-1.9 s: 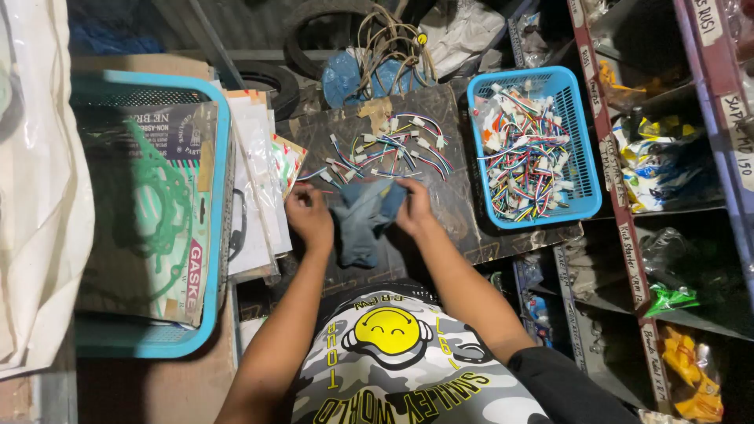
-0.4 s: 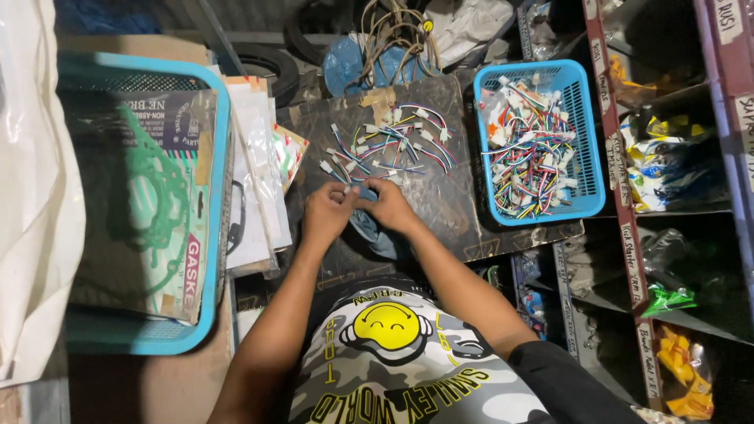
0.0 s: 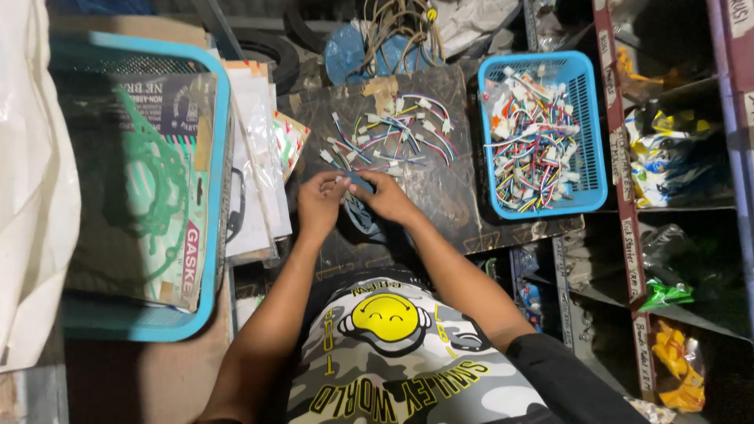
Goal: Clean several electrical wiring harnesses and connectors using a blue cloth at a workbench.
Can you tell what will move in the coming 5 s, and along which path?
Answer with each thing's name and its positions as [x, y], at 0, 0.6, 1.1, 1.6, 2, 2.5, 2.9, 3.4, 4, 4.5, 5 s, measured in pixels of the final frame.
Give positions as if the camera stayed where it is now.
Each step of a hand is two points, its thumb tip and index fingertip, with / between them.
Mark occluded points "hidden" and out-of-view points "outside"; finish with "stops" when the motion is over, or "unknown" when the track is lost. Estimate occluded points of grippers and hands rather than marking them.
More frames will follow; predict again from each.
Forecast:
blue cloth: [360, 212] [369, 218] [380, 209] [378, 222] [376, 227] [375, 226] [378, 228] [381, 218] [405, 241] [404, 296] [438, 262]
wiring harness with white connector: [343, 184] [337, 189] [337, 189] [353, 196] [345, 185] [345, 192] [352, 191] [356, 200] [404, 216] [418, 246] [465, 224]
left hand: [347, 182]/[343, 175] [331, 181]/[333, 178] [320, 175]/[319, 172] [353, 187]/[351, 182] [345, 182]/[344, 177] [352, 191]/[348, 186] [353, 184]/[347, 179] [359, 209]/[358, 204] [399, 222]/[402, 217] [422, 247]/[423, 245] [445, 220]/[451, 221]
right hand: [350, 191]/[348, 180] [352, 195]/[358, 197] [377, 177]/[375, 170] [360, 204]/[363, 198] [357, 203]/[354, 193] [356, 207]/[360, 206] [361, 203]/[364, 202] [386, 194]/[385, 173] [428, 210]/[422, 215] [416, 260]/[421, 248] [463, 232]/[457, 234]

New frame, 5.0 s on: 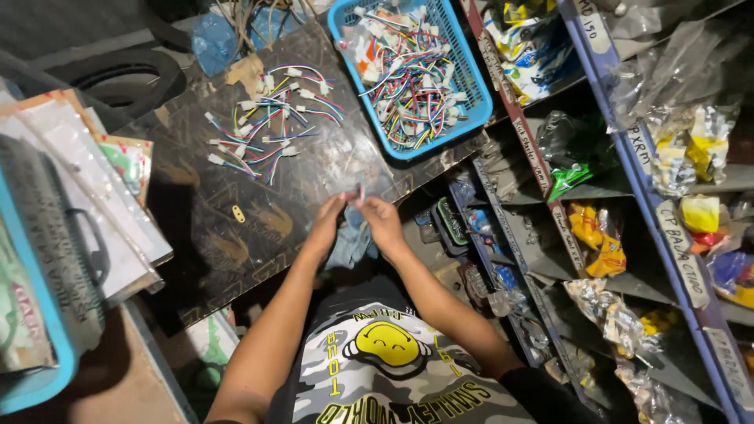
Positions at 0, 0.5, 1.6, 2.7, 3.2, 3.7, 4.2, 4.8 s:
blue cloth: [351, 239] [407, 142] [377, 152] [337, 152] [381, 161] [387, 160] [393, 150] [404, 138]
wiring harness with white connector: [359, 194] hidden [350, 147] [324, 132] [358, 139] [353, 137] [379, 140] [384, 137]
left hand: [341, 196]/[353, 196] [368, 136]/[375, 135] [335, 136]/[358, 149] [334, 122]/[326, 117] [363, 131]/[366, 136] [355, 126]/[358, 141] [372, 129]/[370, 135] [380, 125]/[374, 127]
right hand: [359, 202]/[356, 206] [439, 98]/[434, 99] [370, 151]/[358, 124] [330, 135]/[327, 125] [372, 153]/[378, 149] [385, 157]/[381, 151] [385, 139]/[383, 138] [394, 134]/[391, 128]

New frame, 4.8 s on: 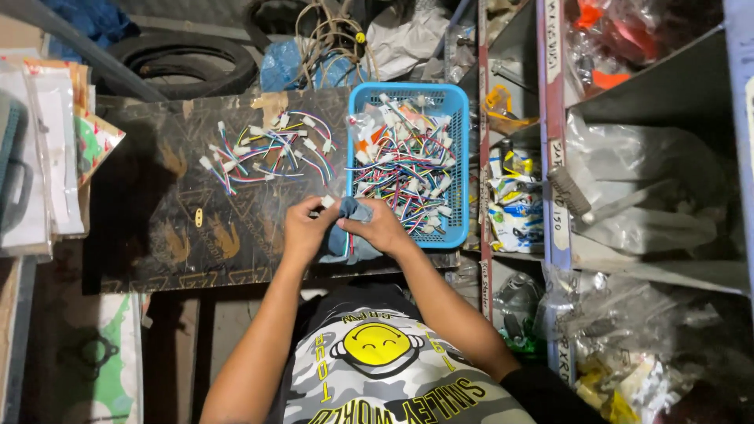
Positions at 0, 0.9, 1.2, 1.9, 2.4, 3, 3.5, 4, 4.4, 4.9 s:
blue cloth: [349, 233] [358, 233] [361, 235] [364, 233] [373, 228] [384, 210] [381, 212] [377, 211] [379, 212] [381, 225]
wiring harness with white connector: [339, 220] [350, 213] [352, 214] [352, 205] [369, 194] [384, 168] [377, 172] [364, 167] [366, 178] [376, 185]
left hand: [339, 207]/[335, 206] [352, 207]/[350, 205] [354, 203]/[350, 204] [355, 196]/[355, 195] [374, 189]/[371, 176] [393, 161]/[388, 159] [382, 160]/[378, 160] [365, 163]/[362, 163] [371, 167]/[370, 168] [382, 173]/[380, 169]
right hand: [339, 225]/[342, 217] [349, 215]/[352, 209] [353, 215]/[357, 212] [357, 215]/[362, 211] [371, 197]/[377, 192] [387, 166]/[393, 162] [381, 173]/[386, 171] [378, 174]/[380, 165] [397, 161]/[378, 172] [380, 188]/[379, 189]

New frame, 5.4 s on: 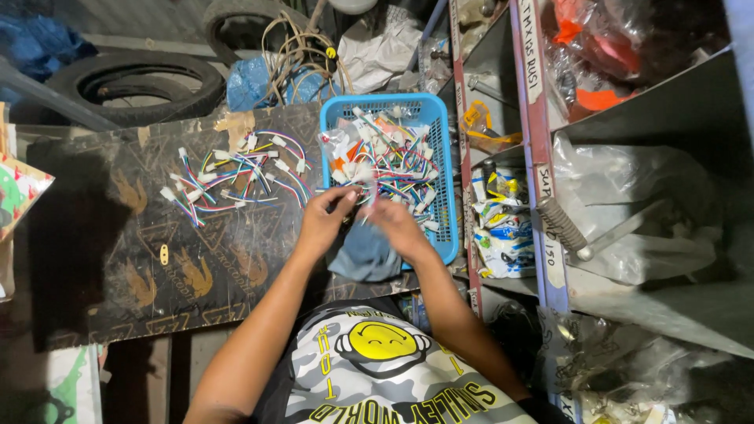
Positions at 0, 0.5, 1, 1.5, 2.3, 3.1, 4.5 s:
blue cloth: [365, 253] [365, 253] [365, 253] [365, 253] [372, 238] [360, 223] [346, 254]
wiring harness with white connector: [286, 186] [286, 186] [286, 186] [286, 186] [304, 149] [353, 232] [325, 233]
left hand: [354, 198]/[359, 193] [332, 212]/[334, 209] [312, 231]/[291, 212] [322, 228]/[305, 202] [316, 199]/[304, 174] [353, 240]/[360, 243] [309, 232]/[311, 229]
right hand: [366, 209]/[363, 215] [367, 209]/[358, 206] [357, 217]/[346, 214] [358, 217]/[345, 214] [398, 193]/[384, 196] [369, 208]/[366, 206] [334, 238]/[341, 224]

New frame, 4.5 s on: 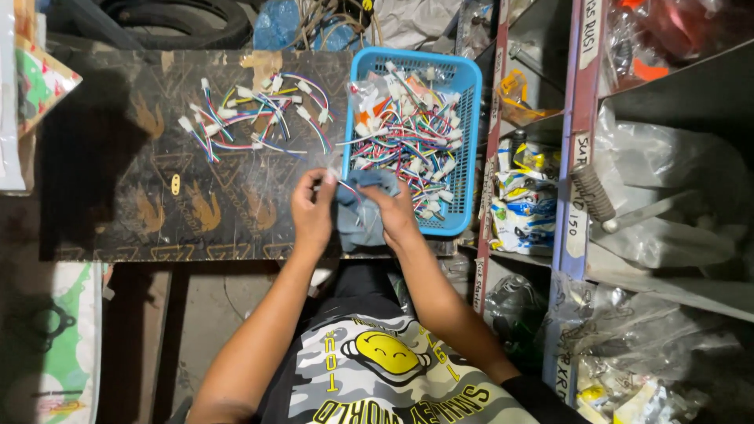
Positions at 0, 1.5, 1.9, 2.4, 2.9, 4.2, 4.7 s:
blue cloth: [363, 208] [366, 211] [382, 205] [383, 210] [385, 209] [382, 223] [382, 223]
wiring harness with white connector: [345, 184] [351, 208] [370, 204] [374, 202] [369, 182] [382, 175] [375, 158]
left hand: [332, 177]/[333, 175] [342, 190]/[352, 198] [359, 189]/[369, 191] [368, 187]/[371, 182] [373, 164]/[371, 152] [387, 169]/[383, 159] [377, 171]/[375, 162]
right hand: [355, 186]/[364, 174] [348, 207]/[362, 184] [370, 202]/[382, 180] [370, 201]/[381, 183] [381, 184]/[383, 172] [381, 182]/[379, 184] [377, 181]/[372, 185]

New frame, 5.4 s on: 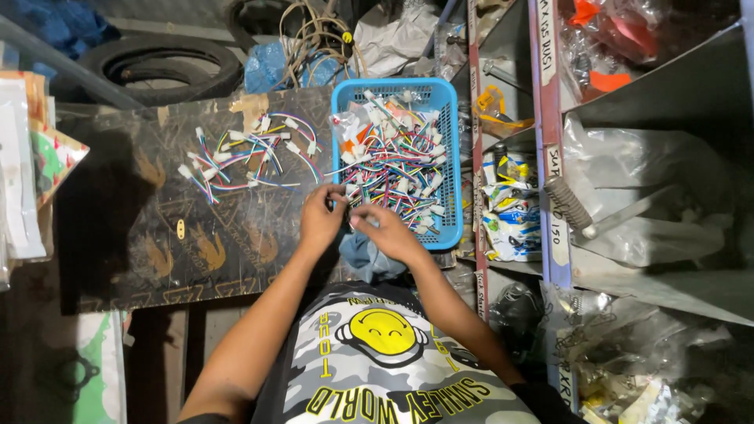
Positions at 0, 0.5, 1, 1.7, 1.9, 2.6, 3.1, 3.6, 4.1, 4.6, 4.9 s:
blue cloth: [369, 257] [352, 252] [333, 274] [307, 256] [307, 256] [307, 256] [307, 225] [339, 174] [314, 191] [336, 202] [351, 186]
wiring harness with white connector: [275, 184] [275, 184] [275, 184] [269, 188] [268, 188] [266, 199] [254, 167] [260, 183] hidden hidden hidden
left hand: [344, 202]/[343, 191] [346, 209]/[346, 198] [307, 222]/[306, 212] [272, 215]/[277, 208] [270, 217]/[271, 206] [268, 211]/[271, 208] [221, 159]/[255, 164] [231, 178]/[264, 181] [294, 196]/[294, 208] [316, 192]/[307, 213] [335, 182]/[326, 204]
right hand: [353, 222]/[350, 216] [356, 217]/[345, 204] [335, 245]/[327, 241] [267, 206]/[276, 197] [272, 206]/[282, 188] [277, 209]/[281, 208] [302, 177]/[295, 183] [358, 156]/[346, 145] [307, 185]/[307, 173] [322, 184]/[328, 184] [346, 164]/[350, 164]

